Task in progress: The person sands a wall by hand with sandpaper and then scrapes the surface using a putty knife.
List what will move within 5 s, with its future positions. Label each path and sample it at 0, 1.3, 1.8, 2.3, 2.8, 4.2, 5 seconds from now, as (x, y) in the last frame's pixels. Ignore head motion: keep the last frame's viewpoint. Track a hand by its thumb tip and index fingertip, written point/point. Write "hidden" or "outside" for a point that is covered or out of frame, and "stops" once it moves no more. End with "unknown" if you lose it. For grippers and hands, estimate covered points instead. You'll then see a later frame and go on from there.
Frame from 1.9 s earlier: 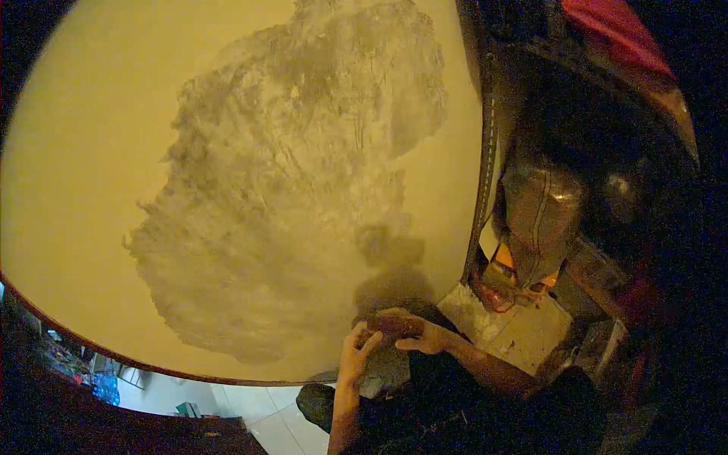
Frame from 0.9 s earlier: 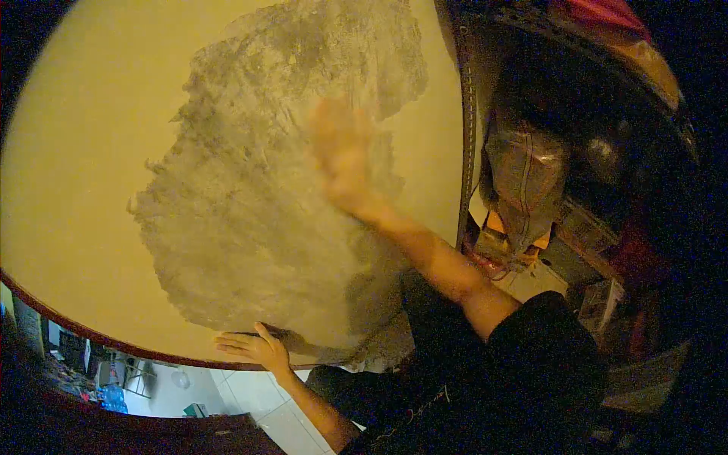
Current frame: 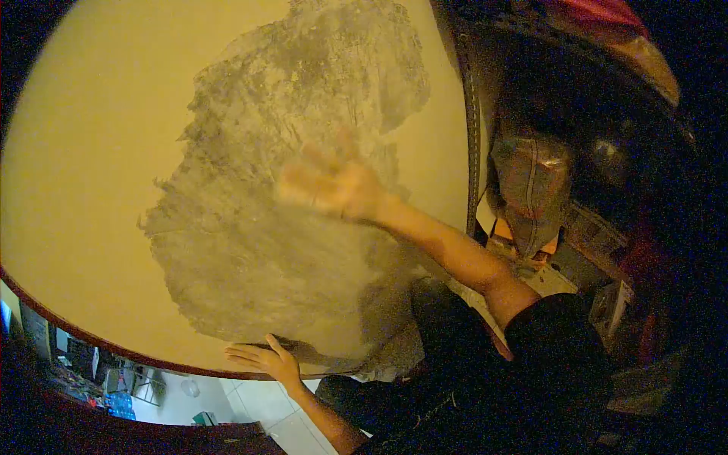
reddish-brown sandpaper: hidden (346, 115) (256, 208) (310, 115) (334, 90) (298, 75) (306, 71)
right hand: (360, 113)/(356, 78) (345, 133)/(332, 101) (301, 179)/(271, 159) (325, 146)/(306, 112) (334, 112)/(334, 73) (330, 94)/(297, 76) (329, 96)/(304, 73)

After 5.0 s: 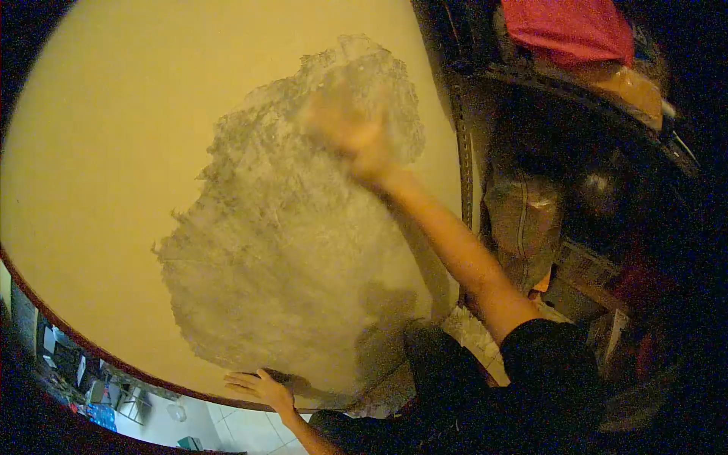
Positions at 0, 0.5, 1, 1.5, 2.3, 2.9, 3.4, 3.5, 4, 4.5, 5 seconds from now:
reddish-brown sandpaper: (315, 118) (380, 58) (307, 96) (293, 126) (309, 122) (371, 59) (316, 102) (343, 87) (367, 44) (353, 61) (260, 195)
right hand: (335, 143)/(313, 120) (378, 79)/(369, 44) (330, 103)/(316, 68) (327, 135)/(296, 121) (343, 128)/(312, 107) (368, 71)/(366, 42) (344, 118)/(318, 88) (359, 101)/(333, 73) (367, 64)/(355, 30) (347, 84)/(334, 49) (288, 207)/(252, 193)

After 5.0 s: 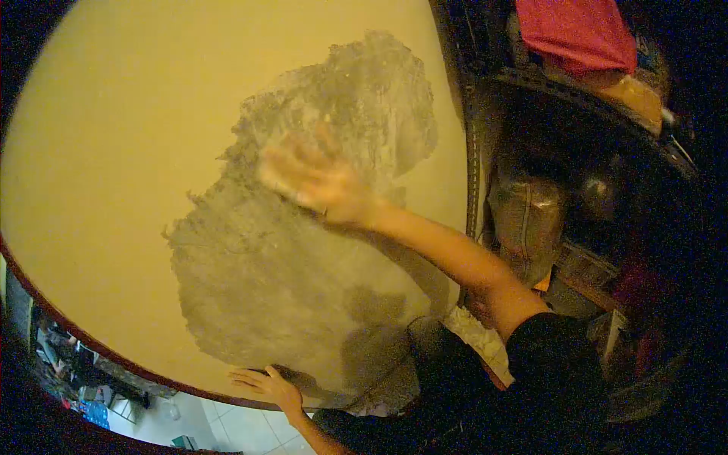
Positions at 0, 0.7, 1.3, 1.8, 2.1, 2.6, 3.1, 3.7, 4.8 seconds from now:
reddish-brown sandpaper: (276, 179) (305, 95) (251, 148) (323, 332) (368, 369) (344, 391) outside hidden outside
left hand: (267, 368)/(238, 369) (268, 367)/(236, 369) (264, 368)/(234, 366) (299, 378)/(288, 365) (362, 372)/(352, 363) (325, 403)/(323, 396) outside/(189, 446) unknown
right hand: (303, 191)/(269, 176) (330, 89)/(315, 52) (302, 143)/(279, 112) (339, 341)/(316, 330) (375, 371)/(361, 367) (373, 378)/(365, 376) (303, 423)/(305, 424) (119, 406)/(122, 388) outside

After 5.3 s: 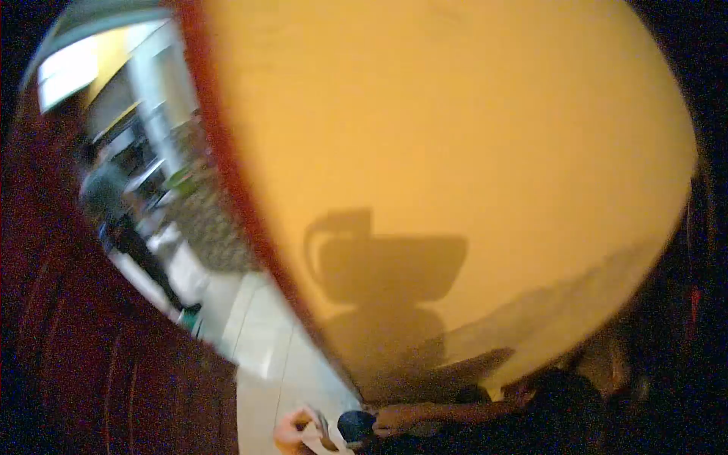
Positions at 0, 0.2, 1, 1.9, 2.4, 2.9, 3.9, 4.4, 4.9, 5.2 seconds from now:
reddish-brown sandpaper: (323, 432) (346, 435) (430, 434) (478, 436) (488, 435) (462, 418) (623, 359) (641, 312) stops
wide putty knife with wooden handle: (325, 440) (350, 442) (454, 434) (481, 428) (477, 423) (451, 436) (443, 423) (438, 425) (429, 428) (433, 432)
left hand: (320, 435)/(316, 424) (354, 396)/(372, 380) (415, 442)/(419, 432) (461, 436)/(454, 431) (476, 436)/(473, 432) (461, 415)/(460, 411) (445, 411)/(447, 405) (441, 415)/(438, 407) (428, 428)/(423, 414) (433, 428)/(429, 414)
right hand: (380, 432)/(383, 427) (390, 421)/(393, 417) (451, 427)/(454, 426) (482, 416)/(485, 418) (479, 411)/(473, 410) (470, 399)/(461, 396) (615, 366)/(615, 367) (635, 314)/(641, 310) (637, 321)/(647, 310) (635, 320)/(646, 311)

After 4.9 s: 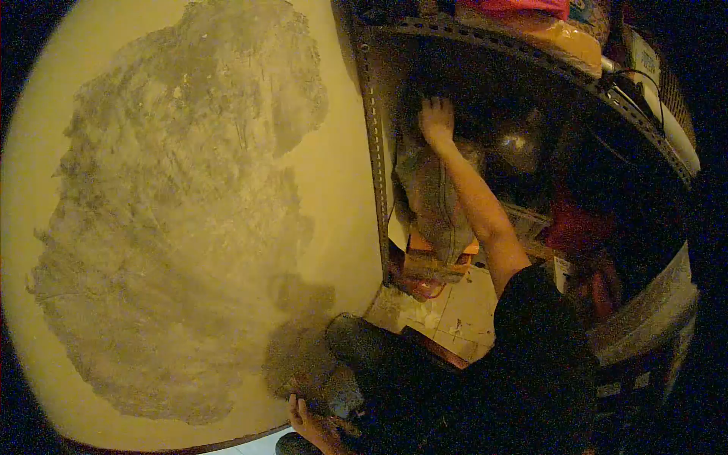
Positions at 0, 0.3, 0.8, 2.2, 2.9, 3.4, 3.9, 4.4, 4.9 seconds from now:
wide putty knife with wooden handle: (313, 404) (314, 406) (317, 414) (214, 394) (260, 400) (396, 232) (360, 209) (373, 184) (371, 203)
left hand: (302, 409)/(296, 396) (305, 405)/(292, 395) (323, 414)/(304, 407) (184, 407)/(180, 392) (246, 420)/(233, 404) (245, 417)/(214, 401) (245, 431)/(219, 415) stops
right hand: (419, 116)/(420, 97) (418, 118)/(423, 100) (413, 135)/(427, 129) (271, 416)/(263, 404) (275, 413)/(256, 395) (339, 247)/(353, 236) (297, 217)/(316, 201) (349, 189)/(355, 184) (346, 205)/(369, 203)

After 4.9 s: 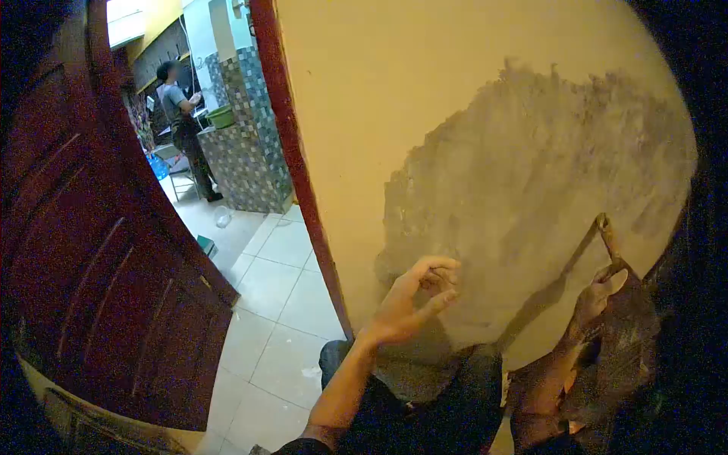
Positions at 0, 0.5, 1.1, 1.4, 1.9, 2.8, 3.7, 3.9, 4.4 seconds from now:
wide putty knife with wooden handle: (626, 300) (605, 318) (474, 270) (467, 274) (549, 298) (568, 261) (479, 193) (480, 170) (489, 159)
left hand: (453, 294)/(454, 263) (456, 303)/(455, 270) (456, 328)/(456, 334) (453, 322)/(450, 330) (452, 325)/(451, 305) (460, 308)/(452, 277) (476, 269)/(474, 286) (477, 251)/(479, 274) (490, 247)/(490, 268)
right hand: (615, 284)/(627, 298) (595, 293)/(584, 296) (458, 286)/(452, 275) (469, 267)/(458, 269) (498, 310)/(503, 294) (558, 264)/(556, 260) (483, 179)/(467, 193) (487, 160)/(472, 174) (492, 148)/(479, 164)

